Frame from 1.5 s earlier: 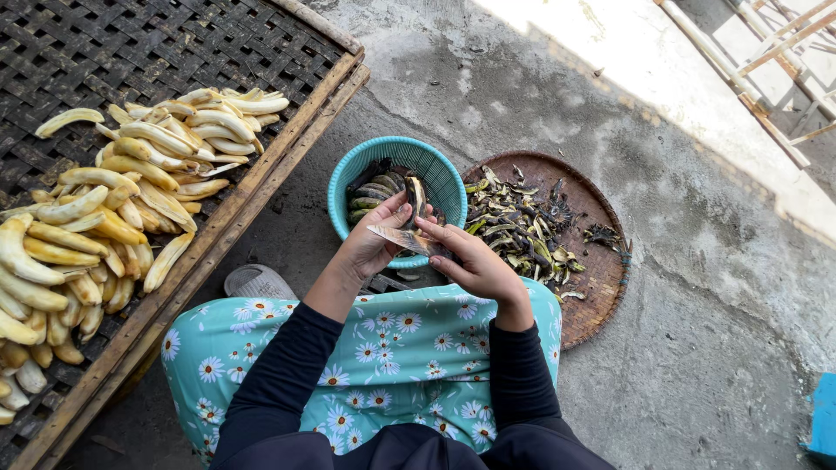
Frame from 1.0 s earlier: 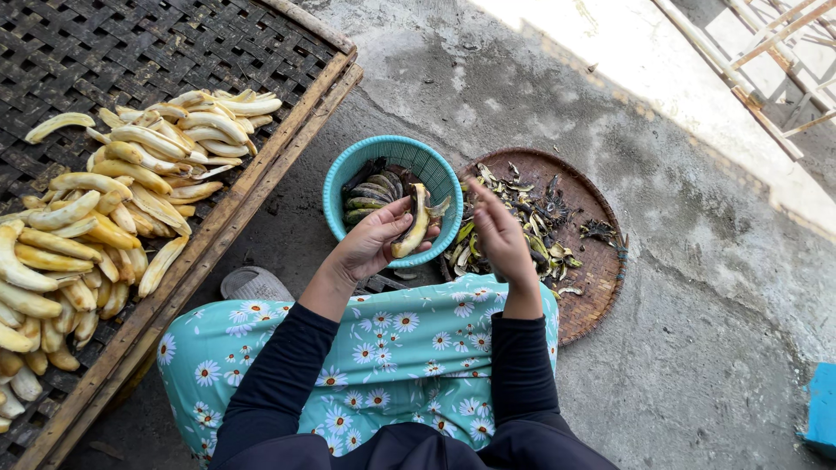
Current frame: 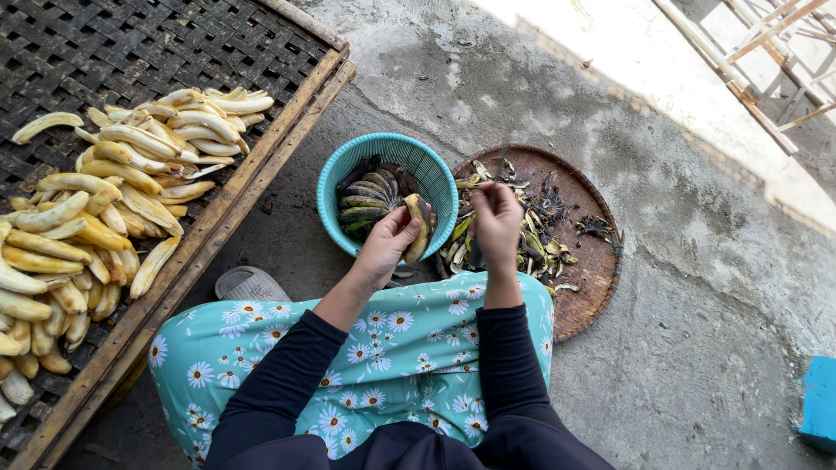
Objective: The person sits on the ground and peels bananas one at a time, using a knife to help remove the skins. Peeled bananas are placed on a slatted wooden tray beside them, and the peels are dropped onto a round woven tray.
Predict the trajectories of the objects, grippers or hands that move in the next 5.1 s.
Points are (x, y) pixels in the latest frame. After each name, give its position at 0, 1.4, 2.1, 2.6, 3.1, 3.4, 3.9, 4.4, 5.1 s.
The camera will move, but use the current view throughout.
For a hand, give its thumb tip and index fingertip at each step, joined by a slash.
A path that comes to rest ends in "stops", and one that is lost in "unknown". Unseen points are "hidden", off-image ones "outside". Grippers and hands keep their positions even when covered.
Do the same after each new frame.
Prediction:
kitchen knife with dark handle: hidden (429, 202) (462, 204) (509, 189) (516, 208) (400, 248) (360, 246) (368, 239) (377, 203)
small ripe banana: (419, 226) (410, 221) (404, 223) (357, 214) (350, 212) (344, 211) (339, 215) (356, 224) (376, 224)
left hand: (418, 219)/(429, 207) (397, 216)/(400, 206) (413, 213)/(409, 198) (341, 180)/(346, 177) (333, 180)/(343, 173) (318, 179)/(330, 170) (312, 180)/(323, 172) (341, 186)/(354, 184) (358, 187)/(380, 182)
right hand: (475, 195)/(477, 195) (422, 215)/(419, 213) (448, 207)/(445, 210) (500, 197)/(514, 174) (522, 186)/(552, 175) (402, 249)/(401, 208) (380, 266)/(367, 226) (387, 254)/(376, 215) (398, 233)/(390, 193)

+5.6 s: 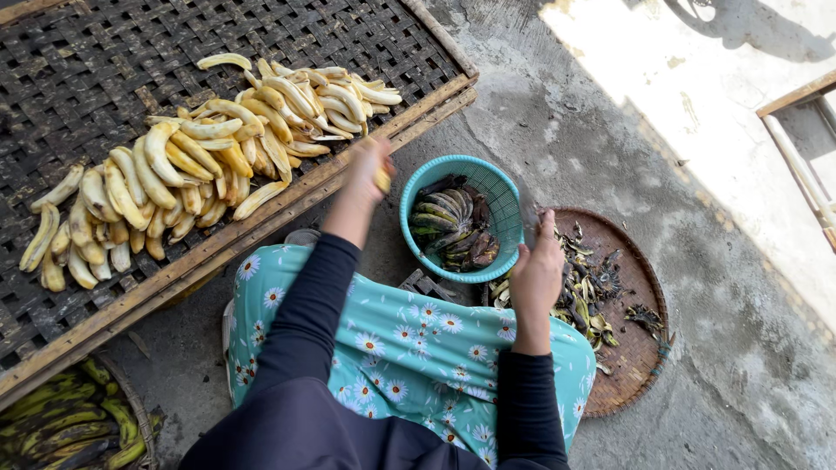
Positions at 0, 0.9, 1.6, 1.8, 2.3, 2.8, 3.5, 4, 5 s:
kitchen knife with dark handle: (530, 228) (591, 285) (571, 284) (566, 277) (519, 241) (493, 221) (514, 251) (560, 270) (528, 234)
small ripe banana: (381, 175) (267, 113) stops
small dark-skinned banana: hidden hidden hidden hidden (475, 184) (494, 223) (462, 198) (463, 197) (493, 234)
left hand: (387, 142)/(383, 145) (448, 195)/(446, 183) (444, 194)/(446, 186) (441, 193)/(447, 184) (469, 189)/(474, 167) (488, 226)/(490, 205) (463, 199)/(460, 175) (469, 201)/(464, 183) (490, 241)/(508, 216)
right hand: (522, 248)/(553, 212) (593, 276)/(601, 268) (567, 277)/(572, 265) (562, 270)/(567, 258) (528, 239)/(524, 218) (493, 239)/(515, 216) (531, 240)/(508, 237) (578, 260)/(576, 244) (535, 252)/(542, 224)

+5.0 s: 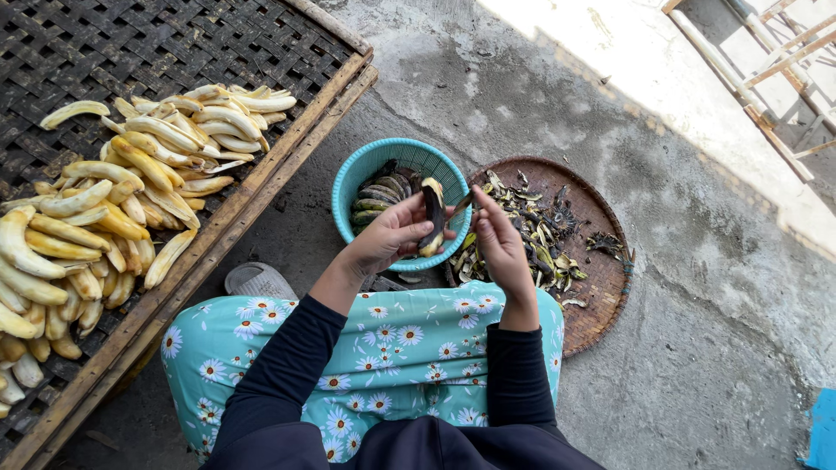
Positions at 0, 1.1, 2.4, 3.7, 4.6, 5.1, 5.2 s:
kitchen knife with dark handle: (468, 205) (473, 218) (477, 208) (469, 212) (483, 205) (490, 208) (479, 209)
small dark-skinned banana: (432, 215) (440, 220) (436, 221) (428, 213) (429, 213) (451, 223) (438, 221)
left hand: (431, 224)/(443, 192) (440, 239)/(448, 206) (441, 224)/(443, 216) (411, 200)/(428, 196) (435, 225)/(430, 205) (436, 219)/(438, 202) (440, 220)/(444, 205)
right hand: (480, 221)/(478, 190) (458, 232)/(459, 237) (456, 217)/(454, 218) (453, 216)/(448, 221) (460, 218)/(466, 200) (465, 213)/(463, 215) (455, 216)/(454, 217)

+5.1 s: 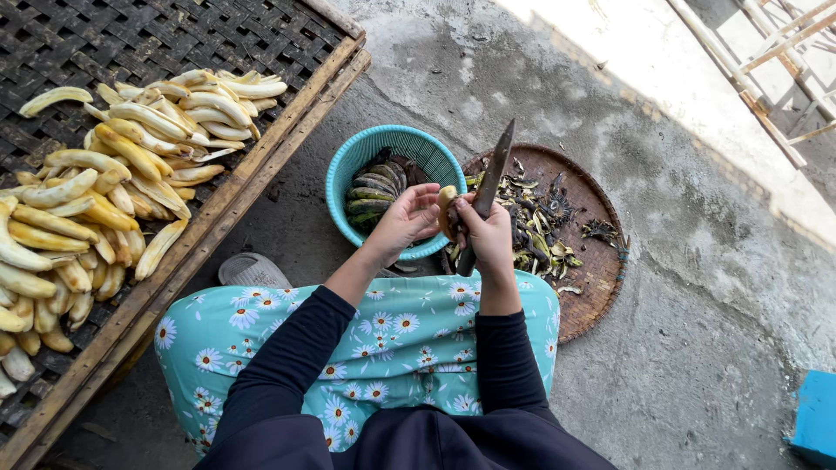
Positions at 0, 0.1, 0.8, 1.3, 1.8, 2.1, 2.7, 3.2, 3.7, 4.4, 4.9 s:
kitchen knife with dark handle: (486, 196) (475, 196) (457, 208) (464, 194) (381, 232) (370, 231) (383, 214) (406, 197) (489, 183) (520, 207) (502, 216)
small dark-skinned banana: (447, 211) (433, 210) (418, 235) (406, 200) (358, 194) (352, 194) (380, 215) (391, 209) (162, 139) hidden hidden
left hand: (432, 207)/(434, 190) (435, 208)/(439, 193) (424, 226)/(441, 221) (384, 181)/(397, 179) (324, 160)/(345, 163) (314, 159)/(339, 162) (352, 163)/(371, 178) (378, 170)/(401, 164) (194, 133)/(164, 118) (370, 159)/(376, 142) (382, 168)/(366, 162)
right hand: (461, 201)/(458, 203) (451, 204)/(450, 205) (438, 217)/(433, 208) (428, 210)/(443, 191) (391, 242)/(386, 206) (387, 245)/(378, 209) (401, 230)/(395, 196) (415, 217)/(420, 179) (487, 194)/(514, 167) (525, 207)/(528, 193) (508, 214)/(508, 203)

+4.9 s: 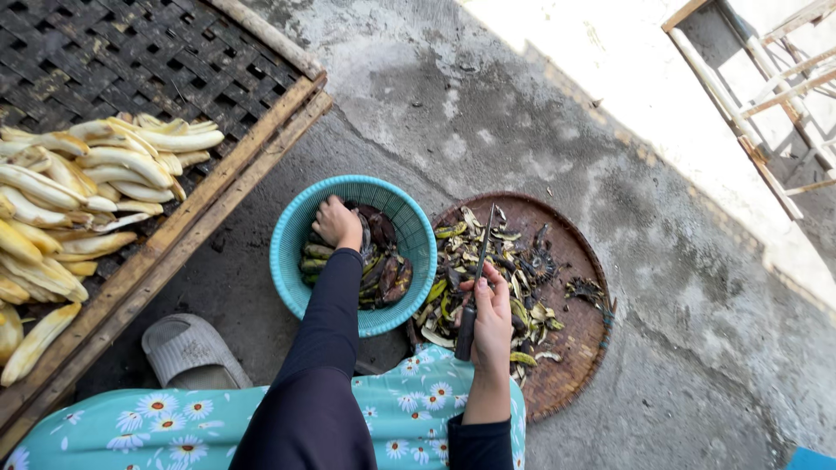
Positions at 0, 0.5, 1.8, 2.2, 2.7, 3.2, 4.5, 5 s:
kitchen knife with dark handle: (477, 281) (466, 269) (418, 276) (529, 257) (349, 312) (385, 292) (361, 285) (475, 274)
small brown overripe banana: hidden (323, 197) (378, 269) (362, 251) (363, 266) (373, 276) (375, 257) (372, 259)
left hand: (353, 206)/(336, 199) (327, 177)/(318, 176) (386, 285)/(386, 254) (363, 255)/(375, 245) (346, 244)/(364, 252) (362, 262)/(380, 266) (357, 248)/(370, 251) (353, 248)/(382, 244)
right hand: (483, 280)/(484, 264) (470, 271)/(464, 256) (431, 266)/(404, 278) (521, 261)/(525, 267) (359, 328)/(359, 280) (394, 308)/(382, 275) (379, 309)/(375, 271) (482, 267)/(501, 241)

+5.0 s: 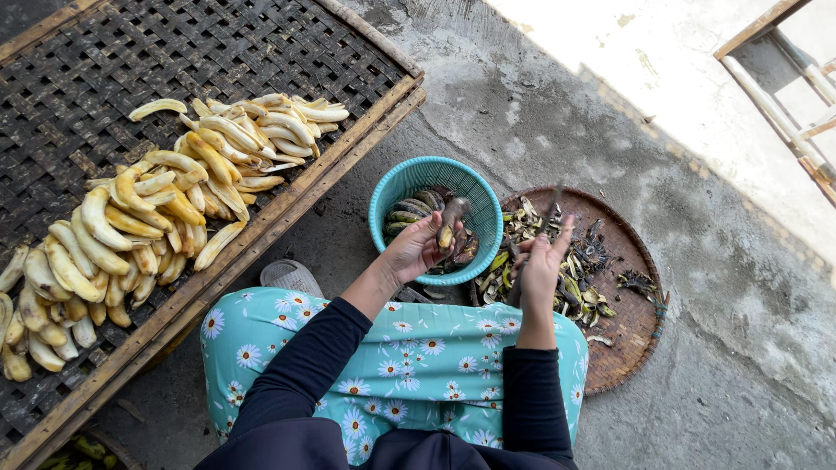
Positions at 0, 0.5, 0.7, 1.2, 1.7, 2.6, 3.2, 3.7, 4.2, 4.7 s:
kitchen knife with dark handle: (537, 245) (463, 238) (447, 236) (561, 232) (461, 235) (474, 253) (456, 248) (455, 236) (503, 229) (595, 264)
small brown overripe banana: (449, 223) (448, 218) (452, 220) (456, 226) (457, 231) (446, 239) (451, 240) (457, 244) (455, 250) (447, 241)
left hand: (436, 211)/(458, 213) (437, 218)/(451, 205) (439, 228)/(452, 213) (446, 227)/(462, 213) (447, 232)/(465, 221) (442, 220)/(460, 221) (440, 221)/(456, 224) (449, 235)/(459, 231) (450, 232)/(468, 233) (439, 224)/(449, 228)
right hand: (544, 237)/(561, 217) (474, 253)/(486, 211) (459, 260)/(458, 223) (561, 235)/(573, 219) (470, 259)/(483, 215) (479, 252)/(470, 226) (463, 264)/(473, 217) (462, 253)/(475, 211) (501, 226)/(493, 216) (614, 259)/(600, 253)

